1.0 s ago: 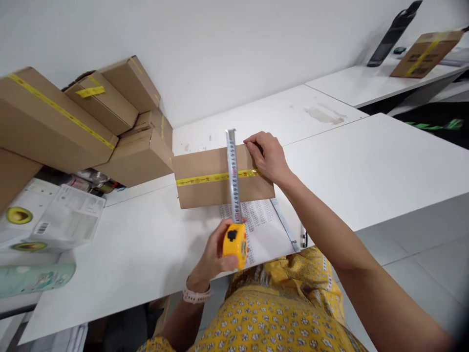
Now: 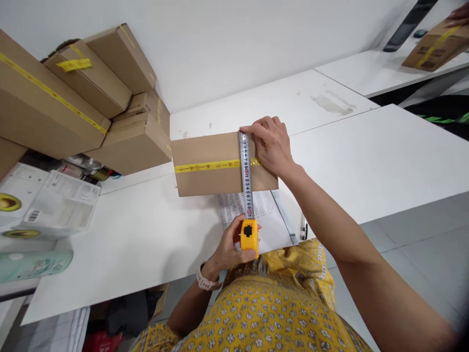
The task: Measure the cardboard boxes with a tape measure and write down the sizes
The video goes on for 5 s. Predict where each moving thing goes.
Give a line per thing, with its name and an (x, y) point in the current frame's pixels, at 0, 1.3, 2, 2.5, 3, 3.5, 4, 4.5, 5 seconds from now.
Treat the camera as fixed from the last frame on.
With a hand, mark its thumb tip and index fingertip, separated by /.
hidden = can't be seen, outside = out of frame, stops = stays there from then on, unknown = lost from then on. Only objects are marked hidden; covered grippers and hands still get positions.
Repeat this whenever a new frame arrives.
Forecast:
brown cardboard box with yellow tape: (224, 164) (232, 177) (232, 173) (246, 156) (243, 160) stops
yellow tape measure: (249, 237) (255, 255) (213, 180) (232, 157) (230, 162) stops
black and clear pen: (303, 227) (303, 227) (303, 227) (303, 227) (303, 227) (323, 219) (287, 215) (290, 209) (288, 211)
left hand: (254, 258)/(251, 222) (257, 281)/(245, 221) (230, 203)/(224, 177) (249, 184)/(245, 155) (273, 264)/(277, 225) (274, 255)/(279, 225) (272, 254)/(279, 227) (275, 255)/(278, 229) (275, 256)/(278, 231)
right hand: (249, 134)/(240, 131) (268, 233)/(264, 227) (261, 232)/(254, 224) (262, 232)/(255, 223) (302, 223)/(302, 219) (324, 222)/(318, 210) (291, 209)/(277, 208) (268, 206)/(274, 210) (268, 208)/(273, 213)

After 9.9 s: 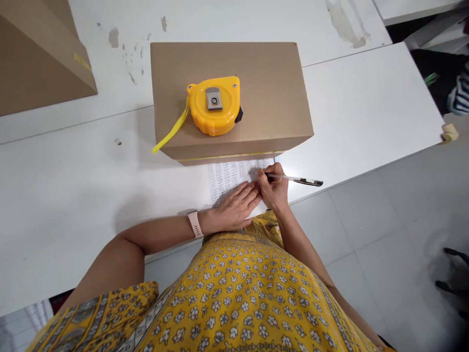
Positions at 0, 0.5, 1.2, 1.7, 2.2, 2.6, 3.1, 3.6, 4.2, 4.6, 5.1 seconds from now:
yellow tape measure: (214, 106) (214, 106) (214, 106) (214, 106) (218, 100) (262, 149) (106, 54) (105, 74) (103, 88) (108, 85) (100, 80)
black and clear pen: (290, 178) (296, 177) (306, 185) (275, 181) (268, 176) stops
left hand: (256, 219)/(263, 193) (255, 219)/(263, 193) (257, 219)/(263, 193) (253, 201)/(257, 197) (232, 121)/(220, 78) (296, 172)/(267, 84) (108, 46)/outside unknown
right hand: (260, 170)/(265, 177) (264, 169)/(268, 176) (275, 169)/(277, 172) (283, 174)/(278, 162) (298, 175)/(301, 161) (312, 133)/(298, 133) outside/(312, 50) (313, 43)/(298, 89) (291, 65)/(288, 98) (291, 66)/(287, 98) (295, 68)/(299, 97)

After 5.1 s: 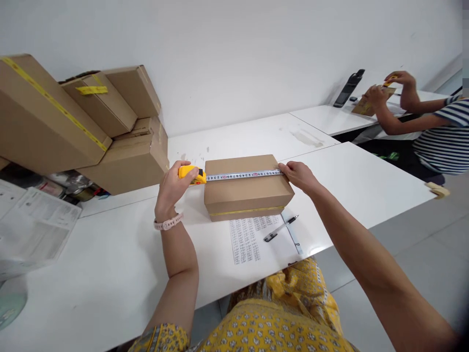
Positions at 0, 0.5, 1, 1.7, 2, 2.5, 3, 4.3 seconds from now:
brown cardboard box with yellow tape: (247, 188) (247, 188) (247, 188) (247, 188) (247, 188) (247, 188) (245, 184) (236, 172)
yellow tape measure: (192, 175) (246, 230) (265, 220) (260, 221) (261, 221) (224, 227) (199, 206) (254, 225)
left hand: (197, 170)/(193, 167) (258, 234)/(254, 214) (267, 201)/(267, 210) (261, 202)/(265, 212) (261, 203)/(265, 213) (243, 228)/(220, 213) (201, 199)/(193, 194) (265, 222)/(253, 212)
right hand: (279, 163)/(286, 175) (280, 122)/(285, 140) (248, 152)/(249, 158) (247, 158)/(242, 160) (248, 158)/(243, 161) (301, 160)/(289, 157) (278, 165)/(276, 159) (254, 157)/(242, 144)

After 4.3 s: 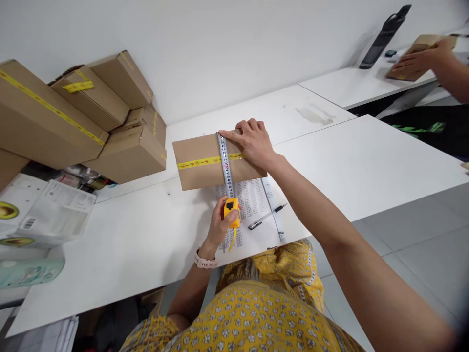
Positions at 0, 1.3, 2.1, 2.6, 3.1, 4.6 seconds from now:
yellow tape measure: (232, 212) (245, 255) (205, 166) stops
black and clear pen: (267, 216) (267, 216) (265, 217) (311, 218) (284, 212) (283, 212)
left hand: (237, 210)/(233, 200) (252, 270)/(246, 237) (215, 174)/(201, 153) (248, 218)/(250, 208) (253, 221)/(256, 210) (253, 218)/(257, 210)
right hand: (234, 144)/(220, 131) (272, 180)/(262, 169) (277, 216)/(270, 216) (289, 207)/(289, 210) (262, 208)/(266, 214) (257, 210)/(264, 215)

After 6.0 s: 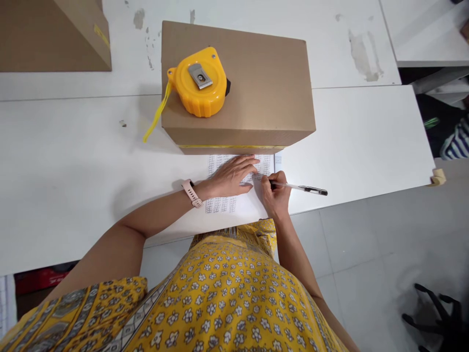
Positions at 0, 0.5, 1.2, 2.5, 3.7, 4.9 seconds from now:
yellow tape measure: (200, 82) (200, 82) (200, 82) (200, 82) (201, 80) (166, 95)
black and clear pen: (296, 187) (297, 186) (297, 186) (299, 184) (277, 185) (277, 185)
left hand: (247, 183)/(256, 176) (247, 183)/(256, 176) (248, 184)/(256, 175) (248, 184)/(256, 176) (224, 107)/(210, 64) (181, 90)/(168, 71)
right hand: (262, 176)/(268, 184) (264, 175)/(267, 184) (264, 175)/(269, 184) (266, 175)/(270, 183) (290, 173)/(284, 162) (377, 64)/(349, 98)

